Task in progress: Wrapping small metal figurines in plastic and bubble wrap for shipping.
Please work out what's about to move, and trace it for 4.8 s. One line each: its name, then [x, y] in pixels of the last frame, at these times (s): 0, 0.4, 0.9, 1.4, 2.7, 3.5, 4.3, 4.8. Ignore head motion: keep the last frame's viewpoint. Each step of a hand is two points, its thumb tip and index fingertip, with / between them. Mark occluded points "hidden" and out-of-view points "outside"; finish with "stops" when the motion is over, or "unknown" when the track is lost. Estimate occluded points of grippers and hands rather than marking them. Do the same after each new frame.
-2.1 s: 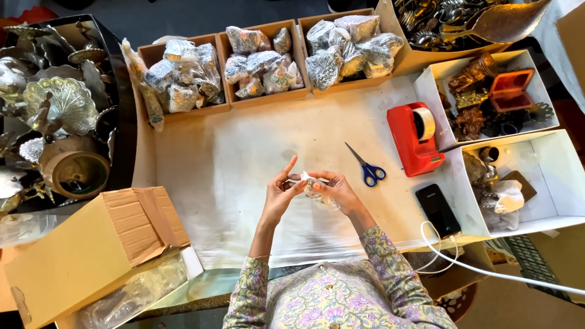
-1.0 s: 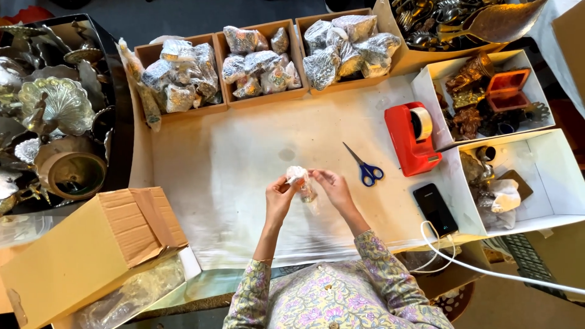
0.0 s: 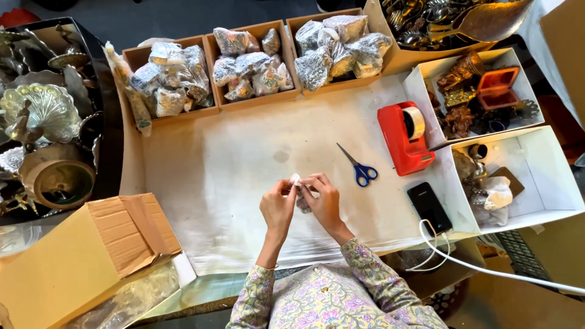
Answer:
small figurine in plastic wrap: [301, 193] [303, 191] [302, 191] [304, 197] [295, 181] [306, 181] [293, 169] [309, 168]
left hand: [294, 184]/[290, 184] [297, 188]/[283, 164] [298, 182]/[294, 176] [297, 184]/[298, 178] [293, 175]/[293, 164] [301, 173]/[297, 163] [293, 165]/[295, 160] [302, 161]/[305, 158]
right hand: [302, 184]/[302, 181] [304, 182]/[304, 179] [303, 188]/[300, 181] [305, 184]/[304, 169] [300, 171]/[296, 165] [308, 168]/[313, 159] [300, 164]/[302, 148] [434, 152]/[438, 145]

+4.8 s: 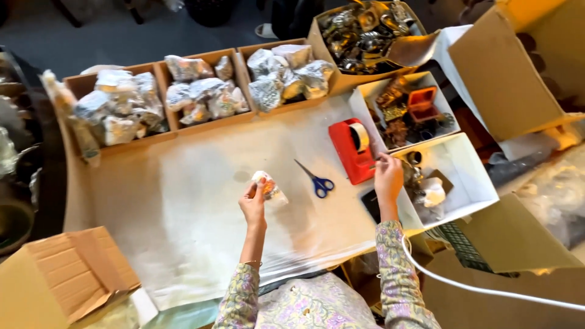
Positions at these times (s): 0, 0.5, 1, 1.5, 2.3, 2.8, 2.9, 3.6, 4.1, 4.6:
small figurine in plastic wrap: [269, 187] [267, 187] [263, 188] [256, 191] [258, 192] [262, 192] [264, 191] [267, 191] [255, 190] [253, 193]
strip of clear tape: hidden hidden hidden hidden [373, 167] [367, 167] [370, 166] [299, 176] [262, 181] [254, 187]
left hand: [261, 181]/[264, 179] [260, 180]/[260, 177] [255, 181]/[256, 178] [247, 185]/[249, 181] [248, 185]/[252, 183] [254, 185]/[257, 183] [256, 186]/[258, 181] [259, 185]/[260, 181] [253, 189]/[251, 181] [253, 189]/[252, 182]
right hand: [378, 161]/[380, 155] [367, 161]/[371, 161] [369, 156]/[372, 159] [370, 162]/[378, 156] [372, 167]/[382, 166] [368, 168]/[376, 165] [368, 168]/[378, 165] [298, 182]/[301, 171] [260, 185]/[266, 173] [257, 187]/[263, 182]

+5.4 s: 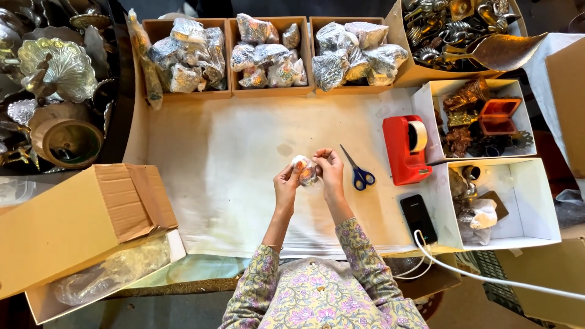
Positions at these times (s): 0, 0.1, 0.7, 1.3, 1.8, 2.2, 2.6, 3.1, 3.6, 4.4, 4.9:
small figurine in plastic wrap: [305, 171] [303, 170] [304, 174] [300, 171] [306, 166] [299, 160] [301, 162] [301, 159] [306, 169] stops
left hand: [298, 164]/[303, 161] [298, 164]/[302, 161] [297, 166]/[303, 165] [291, 165]/[275, 156] [308, 182]/[301, 172] [299, 173]/[298, 167] [301, 174]/[298, 167] [300, 171]/[299, 165] [310, 180]/[304, 168] [305, 167]/[300, 167] [302, 168]/[302, 164]
right hand: [316, 158]/[318, 154] [318, 158]/[318, 153] [316, 160]/[316, 156] [314, 175]/[312, 168] [363, 172]/[339, 154] [368, 198]/[336, 183] [365, 201]/[336, 187] [343, 162]/[335, 169] [315, 170]/[314, 165] [309, 172]/[310, 167] [309, 174]/[313, 164]

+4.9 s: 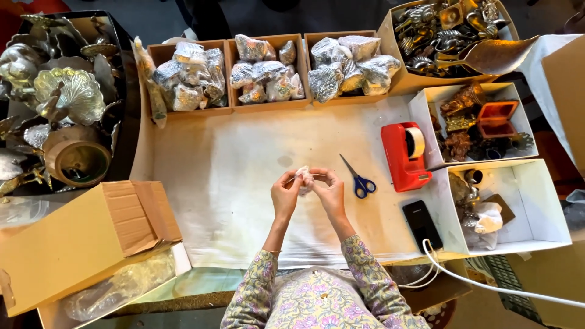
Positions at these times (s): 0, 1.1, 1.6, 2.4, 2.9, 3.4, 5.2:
small figurine in plastic wrap: [303, 179] [308, 181] [305, 184] [309, 177] [312, 183] [312, 190] [310, 180]
left hand: [300, 175]/[300, 171] [312, 185]/[310, 174] [309, 183]/[299, 172] [306, 182]/[303, 170] [302, 180]/[306, 176] [307, 183]/[314, 180] [307, 173]/[314, 175]
right hand: [307, 181]/[311, 171] [315, 178]/[312, 174] [308, 185]/[309, 177] [316, 186]/[315, 175] [316, 184]/[315, 179] [316, 186]/[316, 182] unknown

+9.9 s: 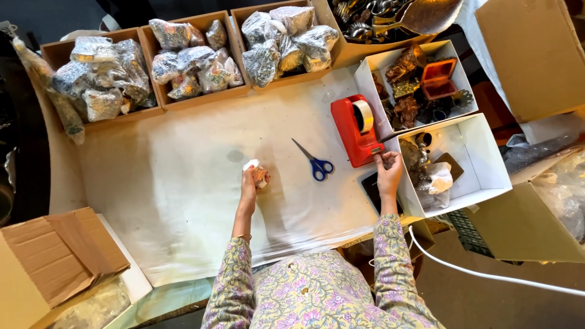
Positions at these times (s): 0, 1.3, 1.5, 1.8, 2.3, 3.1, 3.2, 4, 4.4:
small figurine in plastic wrap: [257, 173] [261, 169] [266, 164] [260, 163] [259, 164] [254, 162] [251, 162] [255, 167] [257, 168]
strip of clear tape: [378, 154] [326, 168] [278, 168] [268, 166] [265, 165] hidden hidden hidden hidden
left hand: [252, 167]/[259, 167] [257, 164]/[264, 162] [264, 164]/[262, 156] [263, 165]/[257, 153] [261, 165]/[256, 154] [248, 162]/[252, 152] [247, 162]/[253, 155] [250, 166]/[254, 157] [249, 164]/[266, 159]
right hand: [376, 154]/[385, 156] [331, 165]/[338, 162] [285, 163]/[294, 159] [272, 163]/[283, 160] [267, 163]/[281, 163] [273, 171]/[267, 160] [266, 178]/[257, 165] [270, 176]/[259, 162] [268, 175]/[257, 161]

